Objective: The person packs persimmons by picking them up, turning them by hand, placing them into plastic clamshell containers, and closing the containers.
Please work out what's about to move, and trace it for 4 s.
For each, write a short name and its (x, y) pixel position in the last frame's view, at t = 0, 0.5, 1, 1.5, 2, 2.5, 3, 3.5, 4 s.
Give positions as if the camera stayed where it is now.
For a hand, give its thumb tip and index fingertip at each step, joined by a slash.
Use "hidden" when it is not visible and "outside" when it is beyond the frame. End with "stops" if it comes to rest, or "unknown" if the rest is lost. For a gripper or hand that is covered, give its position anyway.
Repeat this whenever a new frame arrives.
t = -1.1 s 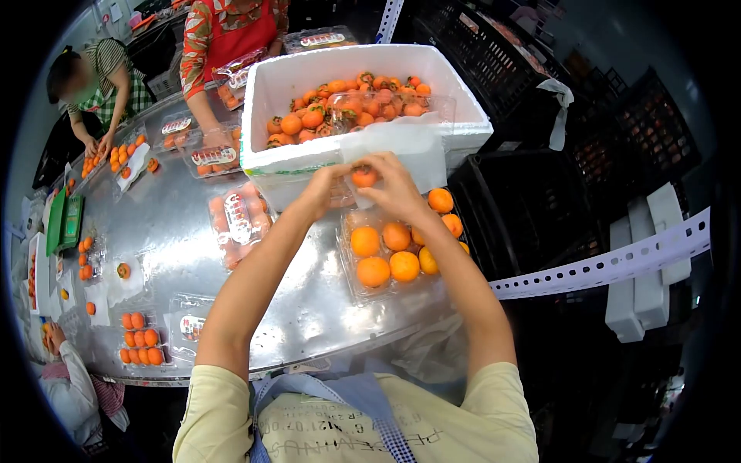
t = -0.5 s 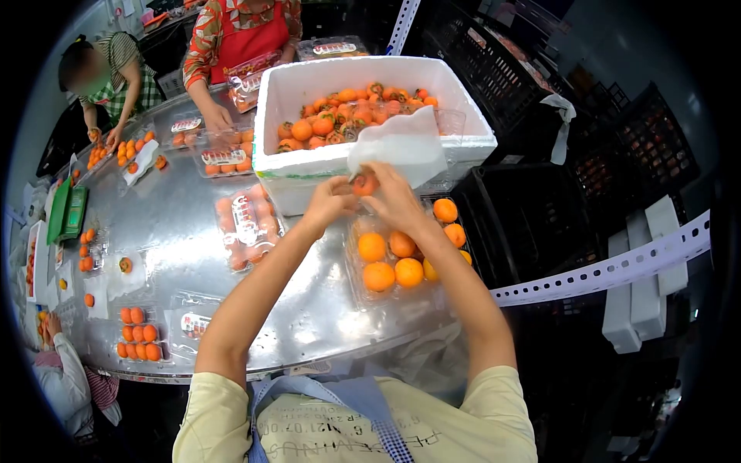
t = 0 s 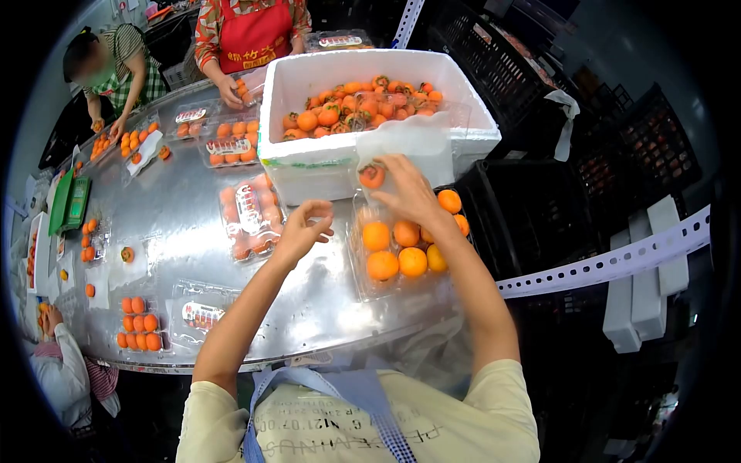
red-orange persimmon: (372, 176) (378, 173) (378, 196) (418, 255) (439, 312) (346, 102) hidden hidden hidden
clear clamshell of yellow-orange persimmons with paper liner: (410, 228) (410, 228) (411, 231) (417, 234) (417, 239) (400, 241) stops
left hand: (333, 216)/(331, 203) (313, 250)/(315, 243) (314, 255)/(306, 240) (373, 194)/(374, 175) (345, 242)/(371, 223) (214, 328)/(209, 318) (175, 353)/(165, 346) (181, 337)/(176, 331) (181, 337)/(176, 330)
right hand: (377, 195)/(379, 161) (377, 187)/(384, 162) (377, 213)/(378, 187) (422, 270)/(419, 243) (436, 334)/(433, 287) (369, 110)/(380, 69) (245, 276)/(256, 259) (260, 239)/(258, 243) (255, 228)/(255, 230)

